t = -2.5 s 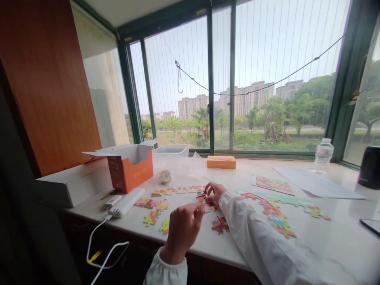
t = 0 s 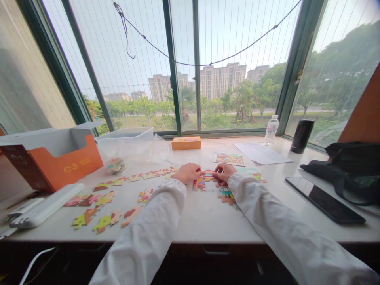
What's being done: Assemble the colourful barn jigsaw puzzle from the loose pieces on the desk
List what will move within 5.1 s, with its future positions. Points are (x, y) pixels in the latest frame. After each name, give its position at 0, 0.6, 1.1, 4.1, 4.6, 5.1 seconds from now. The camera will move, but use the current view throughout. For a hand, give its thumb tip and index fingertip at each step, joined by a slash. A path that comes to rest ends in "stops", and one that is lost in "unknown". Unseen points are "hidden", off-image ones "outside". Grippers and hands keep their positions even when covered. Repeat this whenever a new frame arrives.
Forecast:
red and pink barn puzzle piece: (164, 214) (164, 214) (164, 214) (164, 214) (169, 207) (206, 170)
left hand: (205, 173)/(200, 175) (206, 176)/(200, 176) (207, 176)/(199, 175) outside/(150, 267) (165, 217)/(167, 200) (206, 167)/(207, 166)
right hand: (212, 175)/(215, 174) (212, 176)/(215, 174) (214, 174)/(216, 171) (174, 214)/(176, 202) (169, 214)/(175, 202) (209, 168)/(212, 166)

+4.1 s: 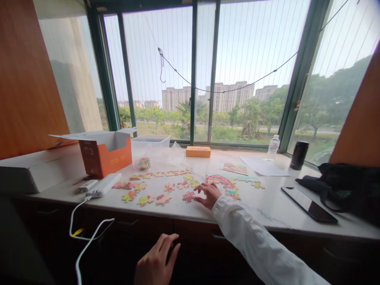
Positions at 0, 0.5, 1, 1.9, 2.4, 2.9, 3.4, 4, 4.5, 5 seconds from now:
red and pink barn puzzle piece: (189, 196) (190, 195) (218, 172) (220, 180) stops
left hand: (177, 238)/(180, 229) (187, 202)/(188, 190) (218, 169)/(219, 169) (219, 181)/(219, 181) (220, 184)/(220, 183) (220, 184)/(219, 184) (220, 184)/(218, 184) (220, 185)/(217, 181) stops
right hand: (194, 200)/(194, 192) (189, 200)/(193, 193) (220, 170)/(222, 170) (221, 185)/(221, 182) stops

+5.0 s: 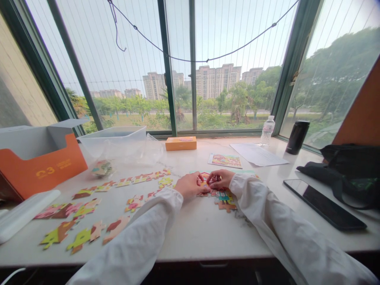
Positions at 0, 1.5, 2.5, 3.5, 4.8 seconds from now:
left hand: (210, 190)/(202, 183) (205, 191)/(195, 188) stops

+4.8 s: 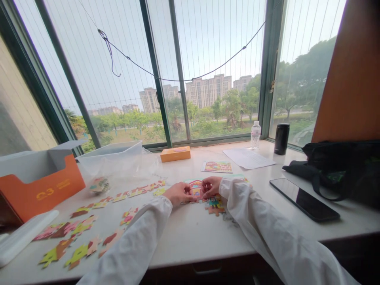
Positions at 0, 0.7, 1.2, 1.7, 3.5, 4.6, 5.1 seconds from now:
pink and yellow-green puzzle piece: (129, 217) (129, 217) (129, 217) (129, 217) (125, 219) (126, 214) (140, 233)
left hand: (198, 201)/(189, 198) (201, 224)/(202, 221) (135, 228)/(135, 246) (135, 240)/(138, 255) outside outside outside
right hand: (203, 201)/(204, 193) (200, 179)/(204, 181) (201, 181)/(206, 183) (201, 184)/(207, 184) (127, 231)/(130, 213) (124, 226)/(131, 207) (138, 237)/(147, 220)

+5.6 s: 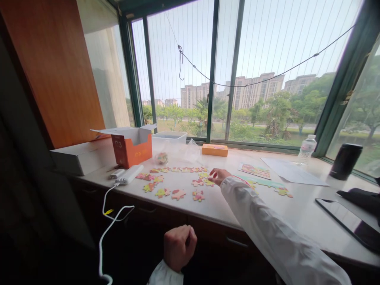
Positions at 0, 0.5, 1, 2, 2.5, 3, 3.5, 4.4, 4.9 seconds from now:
yellow-green puzzle piece: (209, 183) (209, 182) (210, 179) (273, 187) stops
left hand: (191, 229)/(190, 243) (201, 188)/(200, 191) (199, 190)/(202, 189) (270, 186)/(270, 186) (269, 187)/(269, 189) (261, 178)/(266, 175) (260, 165)/(251, 173) (188, 187)/(190, 199) (187, 188)/(189, 200)
right hand: (207, 180)/(210, 177) (206, 178)/(207, 175) (212, 182)/(212, 175) (270, 186)/(273, 185) (273, 185)/(273, 183) (279, 174)/(279, 178) (287, 171)/(282, 182) (284, 175)/(283, 188) (283, 178)/(284, 190)

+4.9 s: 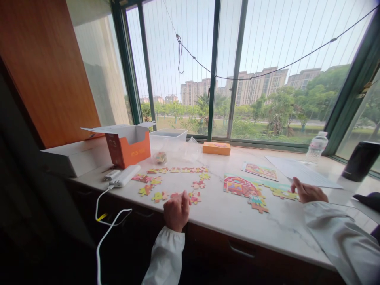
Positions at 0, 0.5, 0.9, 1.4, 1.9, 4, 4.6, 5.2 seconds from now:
lime-green puzzle piece: (204, 177) (204, 177) (204, 177) (202, 176) (207, 172) (266, 185) stops
left hand: (186, 193)/(189, 206) (189, 193)/(191, 206) (204, 181)/(200, 179) (203, 179)/(198, 173) (203, 176)/(203, 171) (268, 188)/(261, 187) stops
right hand: (293, 179)/(294, 193) (293, 178)/(295, 192) (274, 170)/(275, 182) (206, 180)/(207, 174) (206, 179)/(209, 171) (265, 185)/(267, 184) stops

